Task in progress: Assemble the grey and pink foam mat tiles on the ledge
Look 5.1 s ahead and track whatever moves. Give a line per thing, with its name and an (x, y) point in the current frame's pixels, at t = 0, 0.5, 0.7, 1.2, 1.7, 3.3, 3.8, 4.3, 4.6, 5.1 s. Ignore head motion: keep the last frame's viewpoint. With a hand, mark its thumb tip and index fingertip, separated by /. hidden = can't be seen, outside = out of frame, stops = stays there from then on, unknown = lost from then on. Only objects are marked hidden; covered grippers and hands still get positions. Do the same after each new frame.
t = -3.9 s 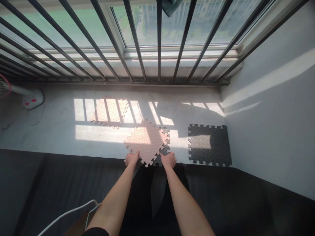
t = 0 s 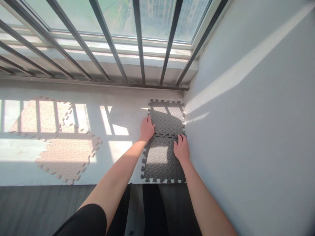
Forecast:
pink foam mat tile: (69, 154) (69, 154) (69, 154) (69, 154) (69, 154) (66, 158) (101, 158) (125, 158) stops
left hand: (154, 124)/(150, 116) (164, 144)/(162, 134) (165, 145)/(165, 135) (160, 144)/(157, 133) (159, 144)/(155, 134) unknown
right hand: (176, 141)/(178, 135) (168, 142)/(171, 134) (167, 142)/(171, 134) (172, 143)/(179, 136) (173, 143)/(180, 137) (91, 142)/(100, 135) (117, 171)/(120, 169) (141, 171)/(142, 169) (140, 172)/(142, 170) (140, 170)/(142, 167)

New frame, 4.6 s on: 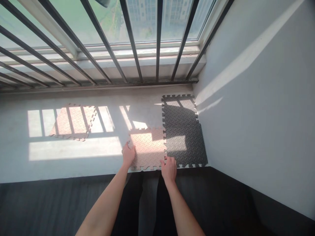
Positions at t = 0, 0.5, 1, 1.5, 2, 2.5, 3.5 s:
left hand: (133, 145)/(128, 141) (133, 144)/(128, 141) (138, 146)/(131, 139) (164, 161)/(167, 148) (164, 161)/(166, 147) (168, 150)/(169, 140) (169, 137)/(167, 128)
right hand: (163, 160)/(164, 159) (163, 158)/(163, 156) (169, 161)/(168, 159) (170, 175)/(167, 163) (169, 174)/(164, 160) (166, 172)/(163, 160) (163, 173)/(163, 160)

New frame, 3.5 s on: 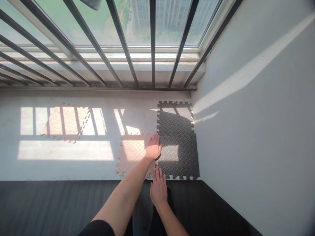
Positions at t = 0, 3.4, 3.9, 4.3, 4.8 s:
pink foam mat tile: (66, 122) (118, 122) (140, 115) (142, 116) (143, 116)
left hand: (161, 145)/(161, 135) (129, 131)/(134, 134) unknown
right hand: (152, 182)/(153, 169) (148, 139)/(148, 138) (158, 126)/(157, 126) (159, 129)/(159, 128) (160, 128)/(160, 127)

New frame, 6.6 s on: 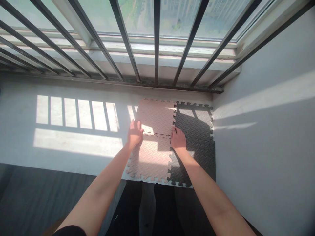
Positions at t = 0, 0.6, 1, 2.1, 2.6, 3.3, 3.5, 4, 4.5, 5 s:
left hand: (142, 130)/(140, 121) (148, 140)/(147, 129) (151, 142)/(153, 133) (161, 144)/(162, 140) (172, 121)/(171, 111) (181, 117)/(177, 108) (183, 117)/(177, 107) (178, 115)/(176, 107) (174, 129)/(174, 118) (175, 130)/(172, 121)
right hand: (171, 135)/(170, 129) (163, 142)/(164, 132) (160, 144)/(157, 136) (173, 130)/(173, 123) (178, 136)/(184, 129) stops

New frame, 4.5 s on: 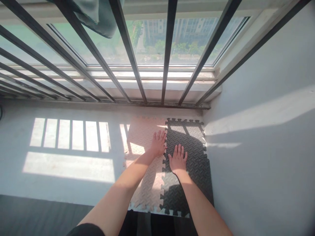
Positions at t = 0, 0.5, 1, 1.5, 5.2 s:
left hand: (167, 147)/(167, 135) (167, 148)/(165, 138) (132, 144)/(127, 141) (136, 153)/(129, 146) unknown
right hand: (170, 154)/(176, 146) (172, 155)/(177, 146) (188, 151)/(204, 151) (178, 161)/(191, 156) unknown

